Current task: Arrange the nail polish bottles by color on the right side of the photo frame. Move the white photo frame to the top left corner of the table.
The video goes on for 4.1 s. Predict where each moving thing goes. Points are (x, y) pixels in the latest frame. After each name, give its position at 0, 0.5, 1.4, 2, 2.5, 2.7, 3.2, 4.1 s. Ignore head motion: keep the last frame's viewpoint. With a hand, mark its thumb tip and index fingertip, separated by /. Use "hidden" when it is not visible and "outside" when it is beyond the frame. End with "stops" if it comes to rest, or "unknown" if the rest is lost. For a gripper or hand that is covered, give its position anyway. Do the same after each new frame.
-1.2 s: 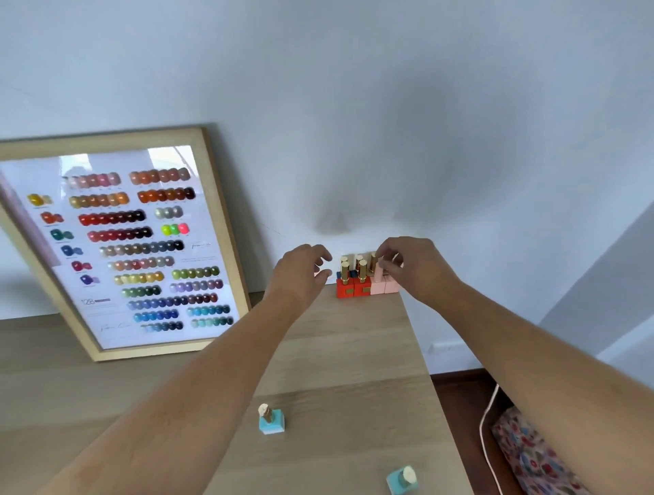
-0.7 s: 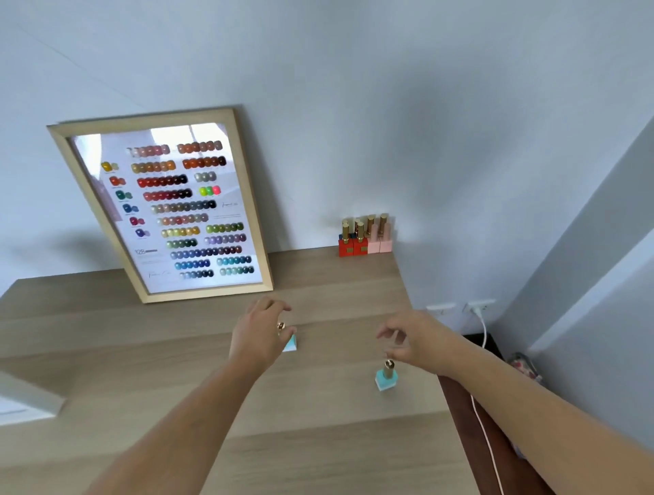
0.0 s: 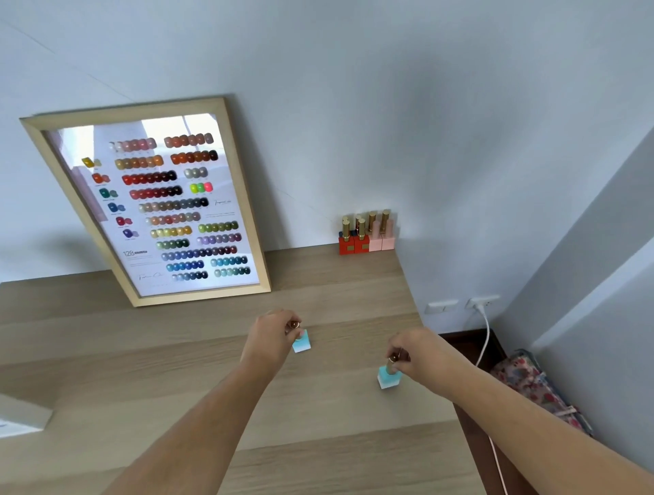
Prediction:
light blue nail polish bottle: (300, 339) (358, 278) (376, 250) (378, 247) (377, 246) (377, 246) (377, 246) hidden
turquoise nail polish bottle: (389, 375) (392, 273) (390, 247) (390, 245) (390, 245) (390, 245) (390, 245) hidden
left hand: (300, 329)/(300, 323) (360, 265)/(358, 257) (376, 238)/(378, 227) (379, 234)/(381, 227) (373, 235)/(376, 221) (361, 239)/(360, 227) (220, 356)/(210, 339) outside
right hand: (391, 360)/(384, 351) (394, 264)/(391, 257) (395, 238)/(388, 230) (395, 237)/(387, 229) (403, 232)/(395, 221) (405, 232)/(400, 222) (270, 330)/(264, 316) outside/(10, 386)

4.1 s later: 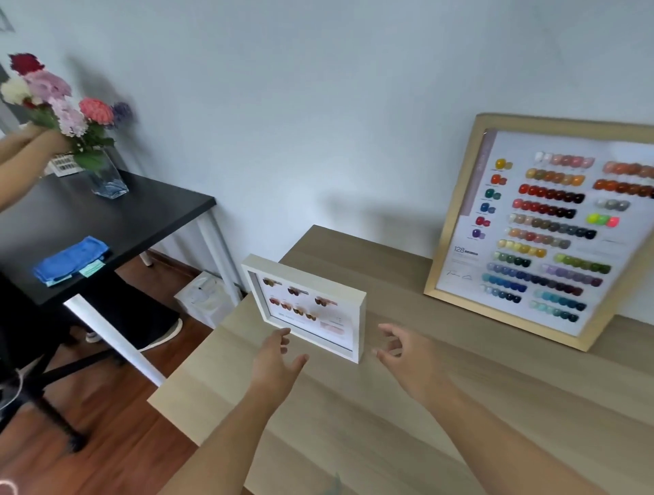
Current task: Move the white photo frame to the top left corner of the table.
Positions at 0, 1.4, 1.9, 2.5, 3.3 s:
white photo frame: (306, 308) (340, 235) (347, 216) (343, 210) (344, 208)
left hand: (305, 354)/(288, 331) (297, 243)/(299, 237) (309, 220)/(310, 221) (308, 213)/(306, 218) (309, 211)/(310, 211)
right hand: (373, 350)/(377, 324) (376, 260)/(380, 260) (379, 236)/(384, 237) (375, 231)/(380, 236) (374, 232)/(379, 232)

